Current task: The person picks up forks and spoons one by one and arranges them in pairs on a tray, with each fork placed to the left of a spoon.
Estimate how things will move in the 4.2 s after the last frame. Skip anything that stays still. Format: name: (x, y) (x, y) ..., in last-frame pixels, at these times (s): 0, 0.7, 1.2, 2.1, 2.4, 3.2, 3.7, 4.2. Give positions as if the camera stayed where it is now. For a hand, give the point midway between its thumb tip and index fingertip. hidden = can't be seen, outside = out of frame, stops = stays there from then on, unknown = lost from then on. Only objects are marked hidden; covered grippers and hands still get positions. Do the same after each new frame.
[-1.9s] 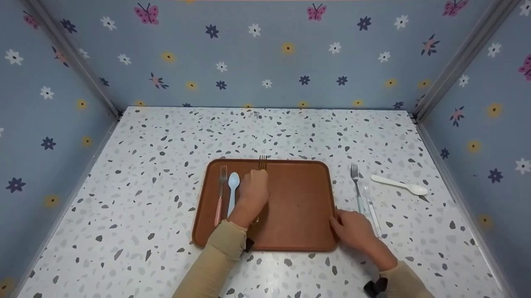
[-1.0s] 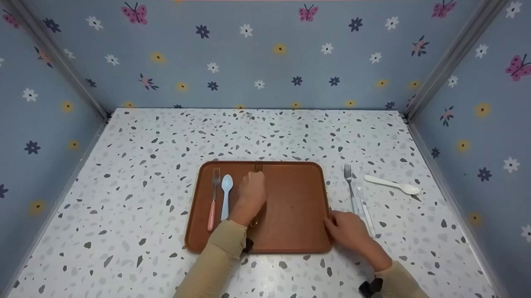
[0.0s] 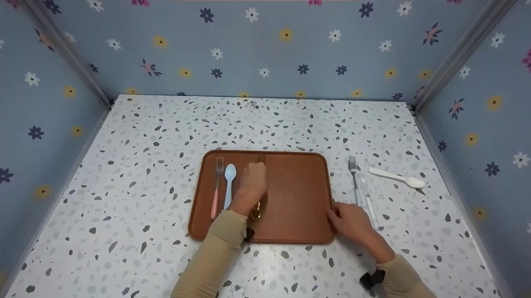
left hand: (256, 172) (256, 171) (256, 170) (255, 173) (248, 173) (206, 175) (185, 184) (191, 188)

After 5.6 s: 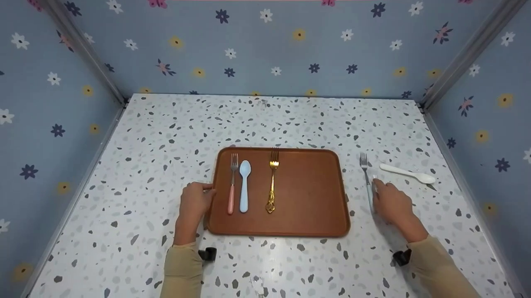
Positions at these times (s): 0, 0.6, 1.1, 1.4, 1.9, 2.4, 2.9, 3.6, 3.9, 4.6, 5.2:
clear plastic spoon: (380, 198) (380, 196) (377, 199) (377, 199) (376, 198) (342, 194) (318, 188) (299, 190) (295, 188) (289, 187) (288, 187)
right hand: (368, 182) (368, 181) (369, 190) (372, 190) (368, 184) (332, 179) (307, 176) (289, 177) (284, 174) (280, 175) (278, 176)

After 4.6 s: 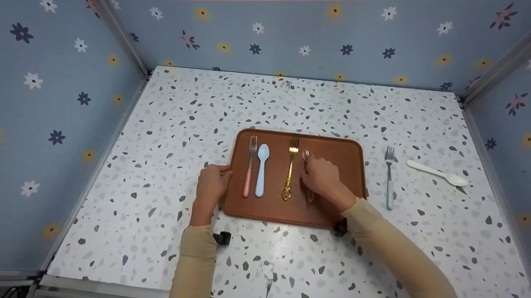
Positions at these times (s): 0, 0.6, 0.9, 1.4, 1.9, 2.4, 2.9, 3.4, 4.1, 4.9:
right hand: (299, 162) (297, 163) (297, 162) (297, 161) (298, 157) (299, 157) (316, 161) (346, 164) (375, 162) (380, 164)

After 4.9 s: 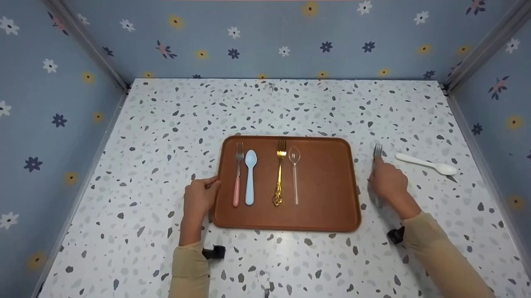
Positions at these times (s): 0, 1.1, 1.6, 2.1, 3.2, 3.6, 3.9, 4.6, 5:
fork with pale blue handle: (377, 171) (362, 175) (348, 172) (329, 172) (322, 173) stops
right hand: (369, 160) (354, 162) (337, 161) (320, 161) (313, 164) (310, 164) (310, 164) (317, 166) (336, 171)

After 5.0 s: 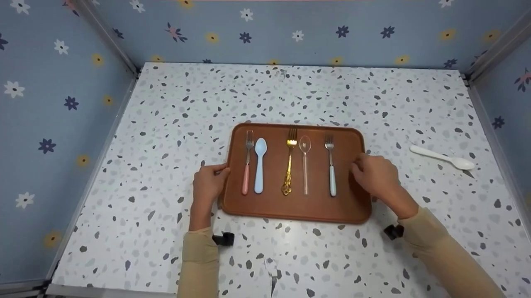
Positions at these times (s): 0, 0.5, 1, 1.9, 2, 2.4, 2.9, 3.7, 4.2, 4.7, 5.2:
white plastic spoon: (442, 156) (442, 156) (442, 156) (443, 153) (442, 152) (440, 153) (443, 168) (430, 167) (419, 166) (399, 162) (373, 161)
right hand: (348, 162) (383, 161) (422, 161) (433, 156) (431, 154) (426, 152) (431, 161) (418, 150) (404, 147) (383, 145) (359, 145)

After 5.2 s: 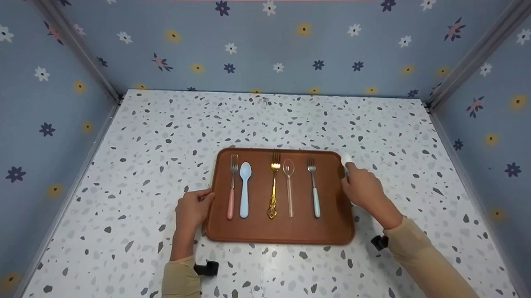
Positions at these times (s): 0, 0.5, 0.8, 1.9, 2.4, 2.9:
white plastic spoon: (353, 182) (338, 182) (332, 184) (329, 188) stops
right hand: (339, 167) (327, 172) (322, 176) (317, 178) stops

